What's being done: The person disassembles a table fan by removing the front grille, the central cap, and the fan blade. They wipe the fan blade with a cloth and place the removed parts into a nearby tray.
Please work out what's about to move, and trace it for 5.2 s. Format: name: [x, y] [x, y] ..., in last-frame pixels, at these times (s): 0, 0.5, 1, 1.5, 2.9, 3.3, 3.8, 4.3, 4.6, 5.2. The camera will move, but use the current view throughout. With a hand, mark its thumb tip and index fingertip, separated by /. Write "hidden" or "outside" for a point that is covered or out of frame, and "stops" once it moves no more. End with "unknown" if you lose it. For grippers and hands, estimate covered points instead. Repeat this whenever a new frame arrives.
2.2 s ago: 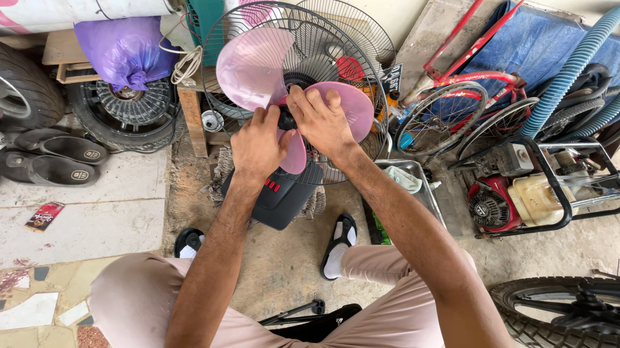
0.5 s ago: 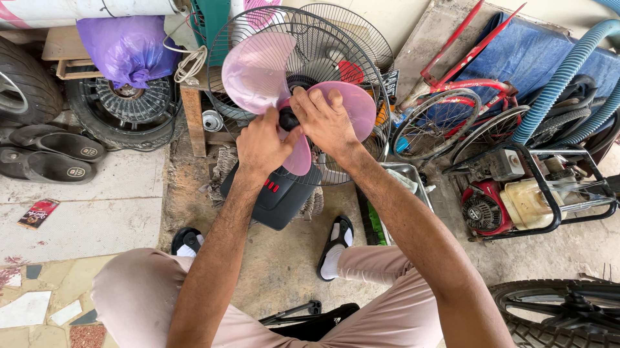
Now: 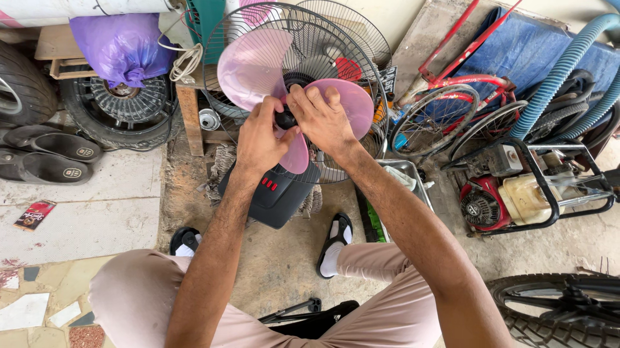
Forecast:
left hand: [298, 131]/[279, 110] [296, 127]/[275, 116] [297, 123]/[273, 111] [295, 127]/[283, 109] [298, 130]/[288, 109] [288, 115]/[273, 103] [286, 112]/[274, 120] [294, 132]/[287, 114] [279, 109]/[264, 103] [292, 115]/[274, 115]

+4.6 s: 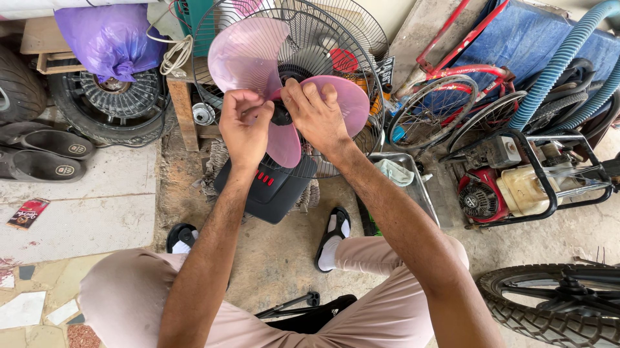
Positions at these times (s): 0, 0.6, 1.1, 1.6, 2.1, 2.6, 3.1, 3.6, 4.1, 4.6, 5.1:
black central fan cap: [280, 113] [280, 111] [278, 113] [283, 116] [282, 115] [291, 104] stops
black table fan with rear grille: [279, 143] [279, 143] [279, 143] [279, 143] [279, 143] [290, 140] [284, 139] [281, 133] [282, 123] stops
left hand: [271, 103]/[256, 97] [285, 108]/[267, 109] [291, 120]/[272, 102] [288, 132]/[282, 100] [298, 131]/[278, 96] [295, 146]/[270, 129] [304, 168]/[274, 135] [304, 158]/[274, 130] [307, 149]/[274, 129] [312, 150]/[279, 127] [307, 145]/[278, 121]
right hand: [296, 105]/[289, 86] [298, 107]/[291, 88] [297, 109]/[291, 88] [301, 108]/[294, 89] [302, 125]/[288, 100] [320, 219]/[324, 213] [284, 150]/[307, 119] [283, 133]/[304, 110] [282, 135]/[288, 105] [292, 129]/[300, 99] [301, 148]/[298, 119]

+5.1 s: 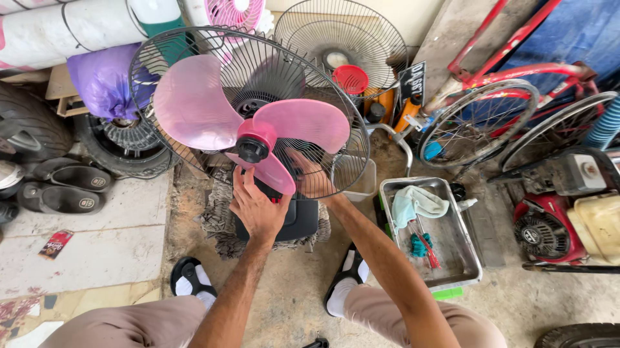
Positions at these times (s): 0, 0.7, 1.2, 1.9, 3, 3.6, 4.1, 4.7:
black central fan cap: [252, 148] [252, 148] [262, 158] [262, 157] [267, 157] [261, 159] [263, 159] [263, 164]
pink three-wing fan blade: [258, 130] [258, 130] [267, 134] [270, 129] [276, 130] [276, 130] [268, 131] [266, 144]
left hand: [291, 188]/[250, 167] [272, 189]/[247, 168] [274, 174]/[247, 157] [268, 178]/[266, 154] [275, 181]/[277, 172] [275, 164]/[250, 154] [274, 179]/[270, 154] [334, 189]/[332, 176]
right hand: [295, 183]/[291, 150] [311, 222]/[309, 202] [285, 181]/[267, 143] [291, 173]/[276, 138] [286, 171]/[289, 141] [289, 164]/[293, 144] [286, 158]/[289, 142] [361, 163]/[371, 145]

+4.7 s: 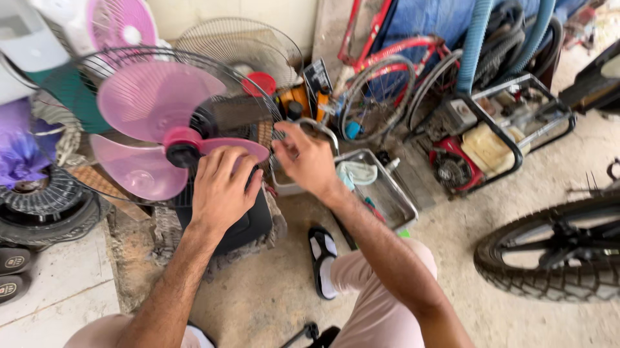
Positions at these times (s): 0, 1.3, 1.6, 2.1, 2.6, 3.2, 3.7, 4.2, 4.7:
light blue cloth: [356, 174] [356, 174] [348, 172] [365, 167] [400, 184] [393, 176] [342, 171] [305, 200] [281, 188]
left hand: [259, 172]/[253, 160] [324, 201]/[327, 195] [325, 203]/[328, 193] [343, 199]/[347, 184] [375, 193]/[383, 152] [378, 182]/[362, 165] [323, 172]/[322, 162] [300, 167]/[303, 150] [273, 180]/[262, 165]
right hand: [276, 144]/[279, 126] [343, 192]/[341, 185] [342, 182]/[346, 176] [379, 151]/[381, 149] [413, 154]/[411, 136] [446, 127]/[452, 113] [408, 125]/[405, 108] [306, 180]/[306, 172] [272, 153]/[274, 137]

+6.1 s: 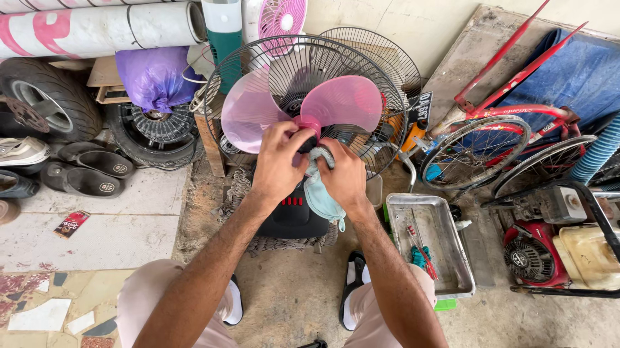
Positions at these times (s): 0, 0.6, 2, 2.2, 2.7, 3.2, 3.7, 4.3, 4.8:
left hand: [306, 159]/[311, 133] [301, 138]/[290, 146] [310, 145]/[284, 139] [312, 149]/[295, 128] [304, 158]/[301, 132] [306, 143]/[287, 139] [306, 156]/[292, 134] [301, 157]/[312, 137] [307, 167]/[304, 137]

